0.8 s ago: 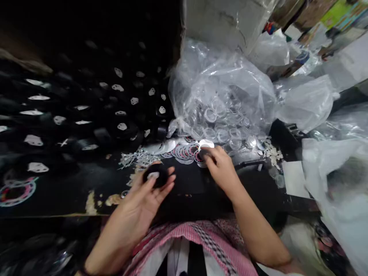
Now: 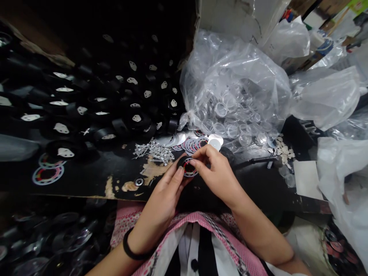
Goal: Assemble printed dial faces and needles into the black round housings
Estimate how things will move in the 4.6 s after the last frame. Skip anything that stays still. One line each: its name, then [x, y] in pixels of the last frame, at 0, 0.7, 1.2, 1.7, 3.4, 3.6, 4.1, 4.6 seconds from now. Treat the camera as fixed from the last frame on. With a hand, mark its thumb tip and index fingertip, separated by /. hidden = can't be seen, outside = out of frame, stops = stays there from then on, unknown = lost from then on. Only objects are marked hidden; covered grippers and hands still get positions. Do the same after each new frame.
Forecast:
black round housing: [186, 165] [184, 179] [146, 175] [152, 167] [181, 171] [202, 173] [202, 172] hidden
printed dial face: [190, 167] [184, 181] [146, 175] [153, 167] [181, 171] [202, 172] [202, 171] hidden
white gauge needle: hidden hidden hidden hidden [181, 171] [201, 172] hidden hidden
thin black hand tool: [263, 159] [263, 159] [263, 159] [263, 159] [263, 159] [259, 160] [215, 154] hidden
left hand: [183, 165]/[186, 156] [187, 181]/[187, 171] [147, 173]/[147, 169] [152, 166]/[155, 160] [179, 168]/[182, 165] [193, 168]/[203, 170] [201, 167]/[206, 168] [202, 169]/[206, 168]
right hand: [191, 160]/[191, 158] [189, 175]/[188, 169] [170, 157]/[171, 155] [173, 165]/[178, 168] [267, 154]/[262, 157] [271, 150]/[267, 147] [210, 169]/[204, 179] [205, 174]/[199, 183]

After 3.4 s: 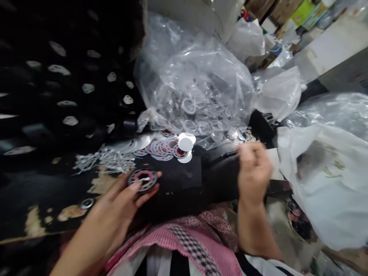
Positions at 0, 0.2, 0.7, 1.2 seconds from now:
black round housing: [143, 181] [172, 177] [171, 176] hidden
printed dial face: [143, 180] [172, 177] [171, 176] hidden
white gauge needle: [144, 180] [171, 177] hidden hidden
thin black hand tool: [230, 154] [230, 155] [183, 155] hidden
left hand: [140, 177]/[146, 172] [161, 174]/[173, 174] [169, 172]/[176, 172] [170, 174]/[176, 172]
right hand: [233, 150]/[229, 153] [240, 145]/[236, 142] [174, 174]/[167, 187] [168, 181]/[160, 193]

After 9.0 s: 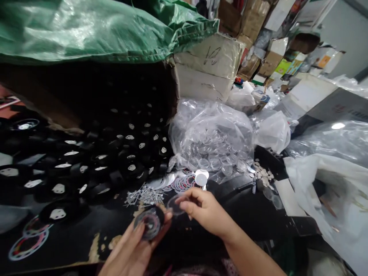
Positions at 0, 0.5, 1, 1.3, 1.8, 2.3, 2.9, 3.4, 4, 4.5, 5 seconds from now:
clear plastic cover: [176, 205] [197, 167] hidden hidden hidden hidden hidden hidden hidden hidden hidden
pile of white gauge needles: [144, 196] [144, 196] [144, 196] [144, 196] [136, 194] [139, 197] [151, 201] [144, 202] stops
black round housing: hidden hidden hidden hidden hidden hidden hidden [97, 204] [122, 210] [163, 207] [171, 207]
right hand: [183, 197]/[180, 194] [204, 169]/[200, 159] [211, 161]/[211, 150] [189, 186]/[187, 174] [173, 185]/[178, 168] [174, 190]/[169, 184] [161, 201]/[157, 194] [165, 199]/[160, 193] [197, 195]/[195, 187] [192, 196]/[190, 196] [183, 202]/[182, 185]

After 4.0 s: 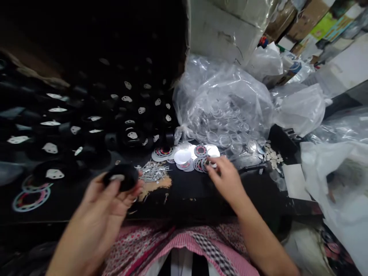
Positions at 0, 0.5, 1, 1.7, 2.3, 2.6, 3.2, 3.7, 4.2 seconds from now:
black round housing: [122, 177] [167, 178] [176, 180] [177, 168] [182, 176] [183, 179] [182, 184] [139, 196] [140, 186]
printed dial face: hidden hidden [189, 170] [192, 163] [185, 178] [185, 180] [182, 183] [139, 195] [140, 185]
left hand: [122, 175]/[114, 169] [158, 172]/[171, 168] [166, 178]/[174, 171] [170, 168]/[176, 161] [178, 178]/[180, 166] [178, 180]/[181, 168] [184, 184]/[186, 172] [143, 196]/[140, 189] [141, 185]/[144, 180]
right hand: [203, 170]/[201, 162] [198, 170]/[196, 170] [189, 176]/[187, 159] [193, 160]/[192, 155] [185, 170]/[187, 171] [185, 173]/[192, 173] [184, 178]/[193, 176] [169, 174]/[171, 173] [163, 176]/[163, 177]

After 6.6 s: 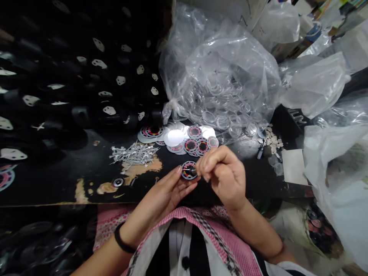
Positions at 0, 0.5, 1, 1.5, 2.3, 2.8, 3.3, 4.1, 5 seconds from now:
thin black hand tool: [202, 167] [239, 154] [264, 145] [257, 155] stops
black round housing: [190, 171] [189, 170] [188, 171] [183, 164] [177, 170] [177, 165] [176, 157] [74, 227] hidden
printed dial face: [190, 170] [189, 169] [188, 170] [183, 164] [177, 169] [177, 164] [176, 156] hidden hidden
white gauge needle: [189, 170] [188, 169] [188, 170] [184, 170] [177, 170] [178, 165] hidden hidden hidden
clear plastic cover: hidden hidden hidden hidden [211, 122] [218, 121] [181, 148] [81, 226] hidden
black round housing: [10, 154] [10, 154] [10, 154] [10, 154] [10, 154] [10, 154] [10, 154] [10, 154] [148, 177]
left hand: [184, 164]/[192, 167] [187, 167]/[190, 166] [184, 164]/[190, 167] [180, 162]/[182, 154] [182, 166]/[181, 163] [180, 161]/[179, 160] [164, 151]/[178, 152] [91, 221]/[87, 202] [150, 184]/[147, 160]
right hand: [209, 165]/[205, 171] [184, 175]/[189, 186] [267, 145]/[261, 144] [184, 167]/[185, 166] [209, 120]/[208, 116] [214, 118]/[213, 114] [190, 143]/[182, 133] [158, 157]/[158, 162] [153, 170]/[158, 169]

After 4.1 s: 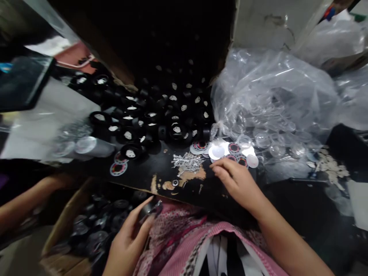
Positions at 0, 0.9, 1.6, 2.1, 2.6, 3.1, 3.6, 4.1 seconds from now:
black round housing: [130, 153] [195, 182] [210, 171] [213, 174] [216, 178] [208, 177] [210, 173] [214, 176]
printed dial face: hidden hidden [220, 172] [217, 176] [219, 177] [224, 176] [214, 177] [217, 177]
left hand: [159, 208]/[156, 193] [200, 188]/[196, 168] [207, 169]/[209, 165] [212, 175]/[213, 165] [213, 175]/[216, 171] [213, 175]/[214, 170] [207, 169]/[212, 169] [213, 174]/[216, 171]
right hand: [209, 167]/[207, 171] [204, 177]/[206, 177] [225, 165]/[223, 165] [216, 171]/[223, 173] [218, 172]/[225, 172] [225, 168]/[229, 168] [218, 171]/[222, 171] [217, 170]/[222, 172]

